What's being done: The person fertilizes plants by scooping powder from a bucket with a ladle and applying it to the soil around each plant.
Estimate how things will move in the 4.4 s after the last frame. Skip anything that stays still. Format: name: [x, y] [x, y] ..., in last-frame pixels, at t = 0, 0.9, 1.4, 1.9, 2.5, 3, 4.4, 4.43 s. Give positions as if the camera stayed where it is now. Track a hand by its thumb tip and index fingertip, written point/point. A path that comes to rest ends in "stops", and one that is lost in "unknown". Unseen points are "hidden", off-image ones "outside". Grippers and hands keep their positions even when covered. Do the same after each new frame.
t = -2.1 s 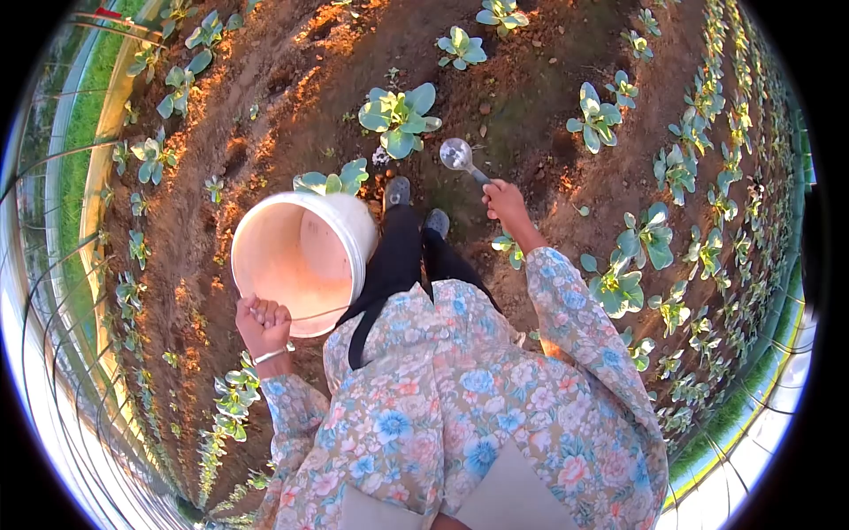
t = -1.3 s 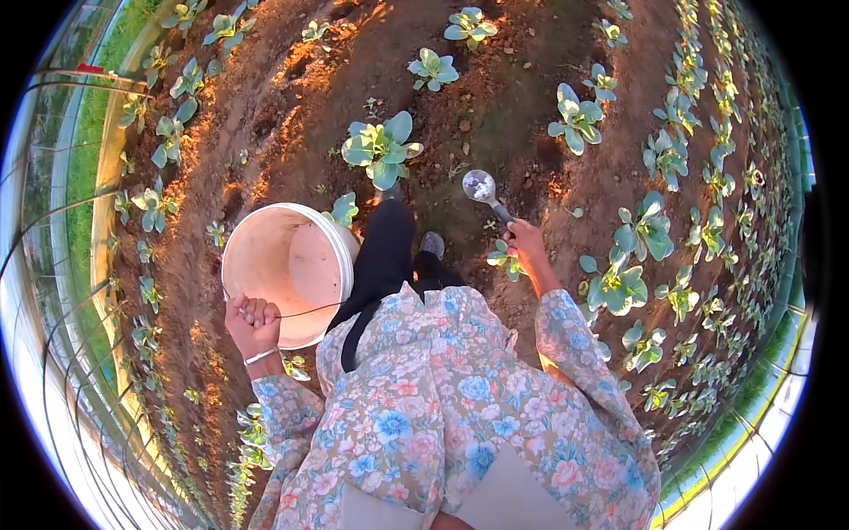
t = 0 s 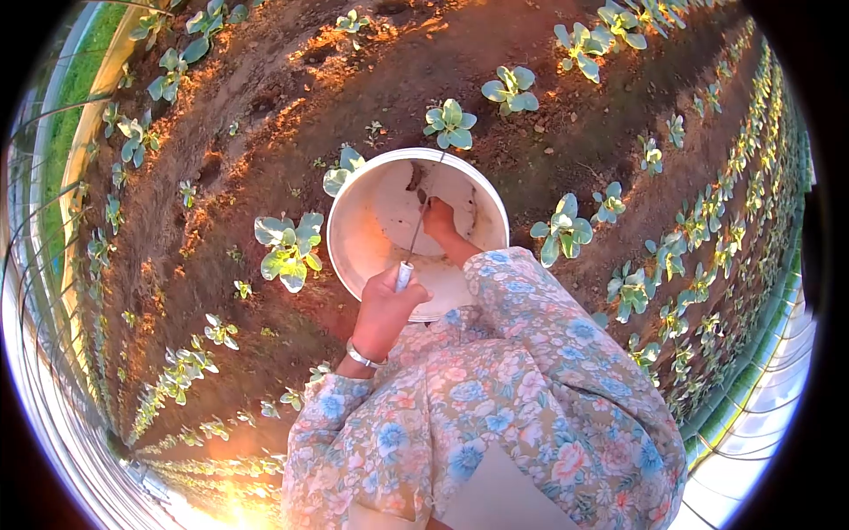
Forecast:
white plastic bucket: [417, 235] [346, 216] [306, 257] [347, 268] [411, 192] [436, 184] [555, 86] [557, 86]
metal ladle with gray handle: [419, 187] [409, 219] [440, 181] [521, 181] [538, 159] [563, 177] [495, 109] [501, 107]
left hand: [426, 292]/[412, 292] [341, 245]/[331, 249] [290, 283]/[285, 298] [315, 297]/[316, 314] [356, 247]/[353, 272] [389, 202]/[381, 226] [573, 126]/[565, 122] [573, 123]/[566, 120]
right hand: [422, 204]/[427, 204] [462, 251]/[451, 240] [463, 200]/[461, 196] [539, 203]/[533, 202] [556, 184]/[549, 183] [583, 210]/[575, 204] [508, 125]/[507, 129] [515, 124]/[513, 128]

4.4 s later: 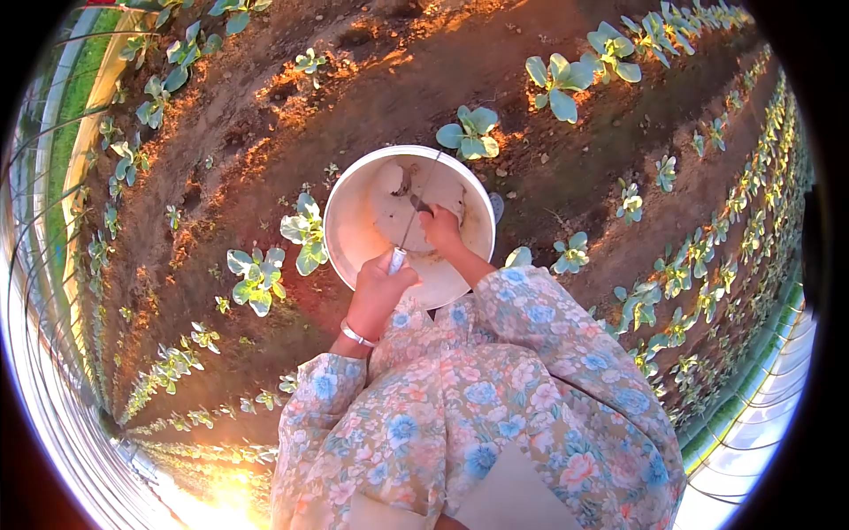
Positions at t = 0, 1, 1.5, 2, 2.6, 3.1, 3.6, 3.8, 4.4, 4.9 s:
white plastic bucket: [409, 227] [360, 223] [348, 264] [415, 257] [414, 265] [400, 267] [448, 239] [467, 224] [513, 198] [519, 201]
metal ladle with gray handle: [411, 193] [489, 201] [513, 193] [584, 184] [545, 177] [562, 164] [574, 153] [581, 156] [481, 165] [466, 170]
left hand: [417, 274]/[404, 275] [339, 253]/[332, 261] [319, 291]/[316, 307] [370, 314]/[373, 337] [381, 315]/[385, 336] [366, 314]/[371, 335] [417, 295]/[419, 307] [449, 262]/[443, 272] [544, 286]/[535, 290] [551, 273]/[540, 279]
right hand: [421, 214]/[423, 215] [518, 232]/[511, 225] [527, 217]/[523, 214] [598, 211]/[592, 206] [567, 200]/[561, 196] [581, 185]/[575, 182] [606, 187]/[595, 178] [621, 198]/[608, 187] [480, 173]/[482, 173] [484, 186]/[478, 189]

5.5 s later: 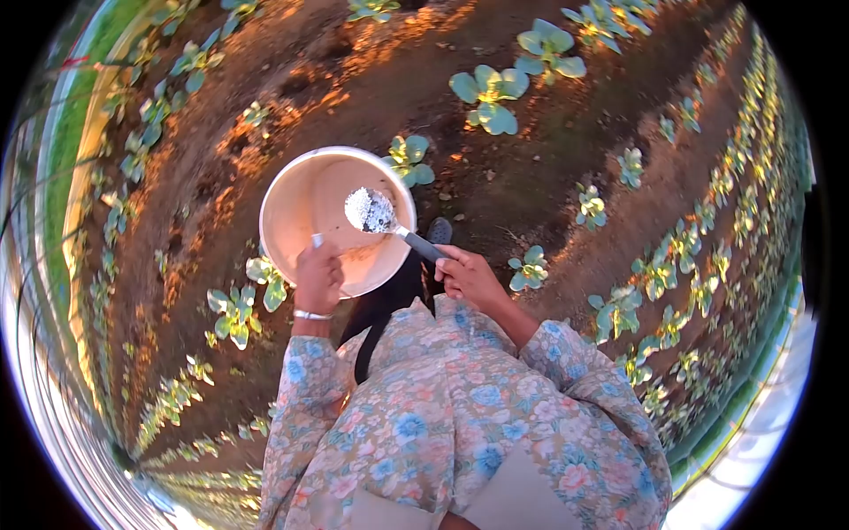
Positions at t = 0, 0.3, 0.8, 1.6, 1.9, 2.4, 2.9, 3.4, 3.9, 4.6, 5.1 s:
white plastic bucket: [336, 223] [325, 212] [298, 202] [460, 185] [483, 141] [419, 88] [505, 84] [608, 115] [637, 95] [643, 80] [618, 82]
metal ladle with gray handle: [397, 229] [458, 179] [516, 160] [622, 132] [606, 125] [570, 85] [627, 102] [668, 89] [660, 66] [576, 86] [590, 70]
left hand: [337, 247]/[325, 250] [312, 235]/[303, 243] [278, 232]/[270, 241] [403, 215]/[405, 242] [437, 170]/[436, 192] [383, 107]/[381, 121] [486, 103]/[497, 116] [609, 132]/[623, 149] [647, 100]/[652, 109] [687, 106]/[680, 111] [647, 99]/[640, 100]
right hand: [443, 262]/[432, 250] [487, 216]/[482, 206] [527, 181]/[523, 185] [631, 154]/[627, 155] [620, 146]/[618, 149] [590, 102]/[589, 104] [644, 120]/[644, 122] [681, 106]/[681, 109] [695, 82]/[682, 78] [589, 98]/[588, 101] [620, 84]/[616, 87]

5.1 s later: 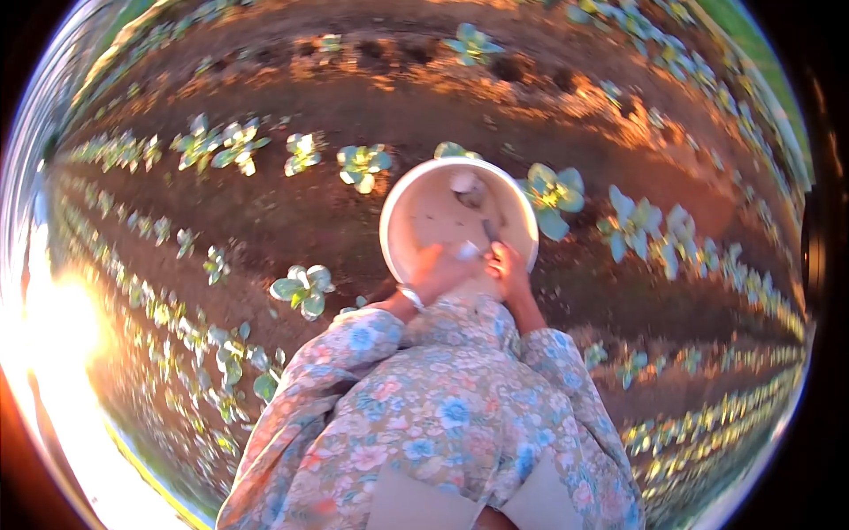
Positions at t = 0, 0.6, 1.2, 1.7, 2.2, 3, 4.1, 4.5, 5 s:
white plastic bucket: [459, 228] [452, 201] [434, 193] [455, 200] [467, 199] [454, 171] [419, 172] [453, 185] [507, 232]
metal ladle with gray handle: [479, 209] [480, 221] [529, 240] [450, 204] [467, 199] [513, 242] [533, 246] [570, 298] [625, 325]
left hand: [471, 266]/[470, 263] [447, 211]/[434, 210] [416, 198]/[404, 205] [437, 243]/[429, 241] [446, 258]/[437, 255] [418, 172]/[405, 175] [369, 169]/[360, 179] [399, 174]/[390, 190] [458, 206]/[447, 228]
right hand: [497, 245]/[493, 244] [503, 269]/[496, 256] [540, 289]/[537, 277] [457, 226]/[449, 227] [467, 212]/[462, 214] [520, 294]/[518, 281] [534, 267]/[530, 267] [564, 320]/[562, 321] [616, 348]/[613, 346]

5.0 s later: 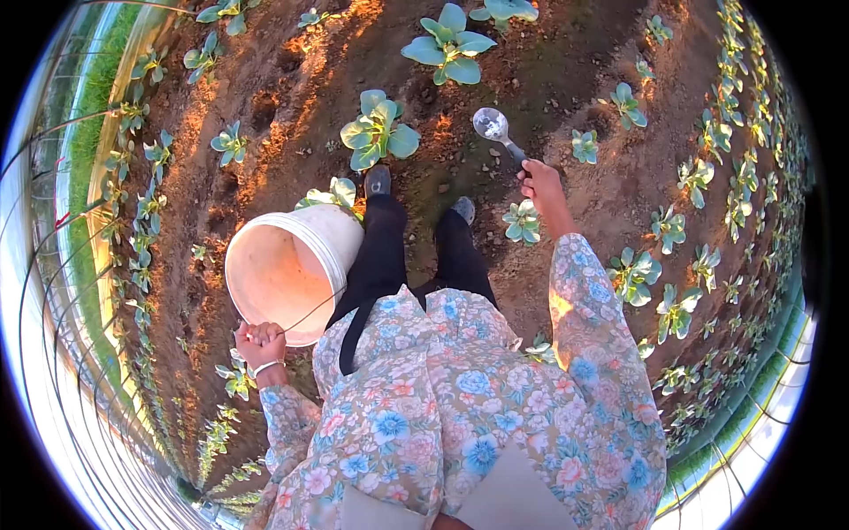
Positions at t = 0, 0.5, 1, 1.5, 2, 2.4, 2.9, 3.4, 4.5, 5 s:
white plastic bucket: [292, 274] [269, 255] [307, 220] [320, 123] [379, 57] [443, 33] [466, 22] [407, 49] [369, 139] [442, 85]
metal ladle with gray handle: [503, 138] [510, 184] [592, 195] [570, 119] [538, 46] [446, 76] [447, 81] [436, 75] [532, 83] [583, 56]
left hand: [241, 322]/[249, 340] [227, 279]/[235, 300] [244, 249]/[247, 273] [267, 143]/[260, 160] [345, 68]/[338, 78] [446, 56]/[433, 57] [497, 53]/[484, 52] [418, 68]/[407, 68] [341, 166]/[342, 181] [388, 108]/[394, 128]
right hand: [526, 163]/[522, 165] [533, 214]/[531, 215] [605, 235]/[595, 230] [594, 154]/[584, 152] [594, 78]/[577, 77] [459, 86]/[467, 94] [462, 94]/[462, 99] [480, 88]/[470, 92] [554, 94]/[553, 98] [600, 72]/[600, 76]

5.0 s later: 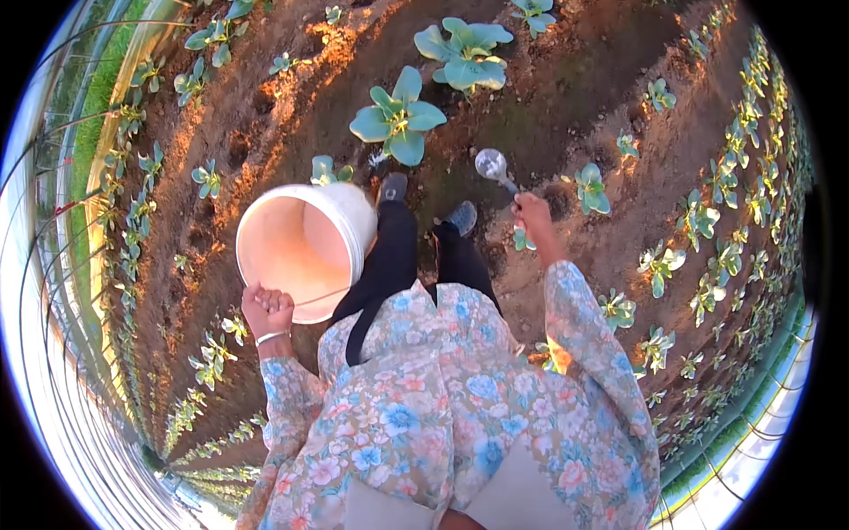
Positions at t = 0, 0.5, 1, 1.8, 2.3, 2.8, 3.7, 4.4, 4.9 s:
white plastic bucket: [305, 252] [285, 223] [312, 215] [376, 15] outside [462, 3] [361, 81] [361, 123] [427, 84]
metal ladle with gray handle: [501, 176] [480, 191] [540, 185] [514, 51] [463, 52] [449, 62] [493, 68] [486, 75] [586, 70]
left hand: [256, 284]/[256, 305] [247, 238]/[244, 260] [254, 236]/[251, 259] [361, 30]/[348, 34] [469, 20]/[454, 15] [488, 23]/[480, 21] [336, 103]/[332, 108] [330, 153]/[329, 158] [392, 130]/[399, 150]
right hand: [517, 197]/[516, 203] [501, 213]/[500, 217] [561, 215]/[557, 216] [564, 86]/[553, 87] [464, 64]/[470, 70] [471, 78]/[470, 87] [530, 83]/[523, 86] [504, 83]/[503, 88] [610, 88]/[608, 91]

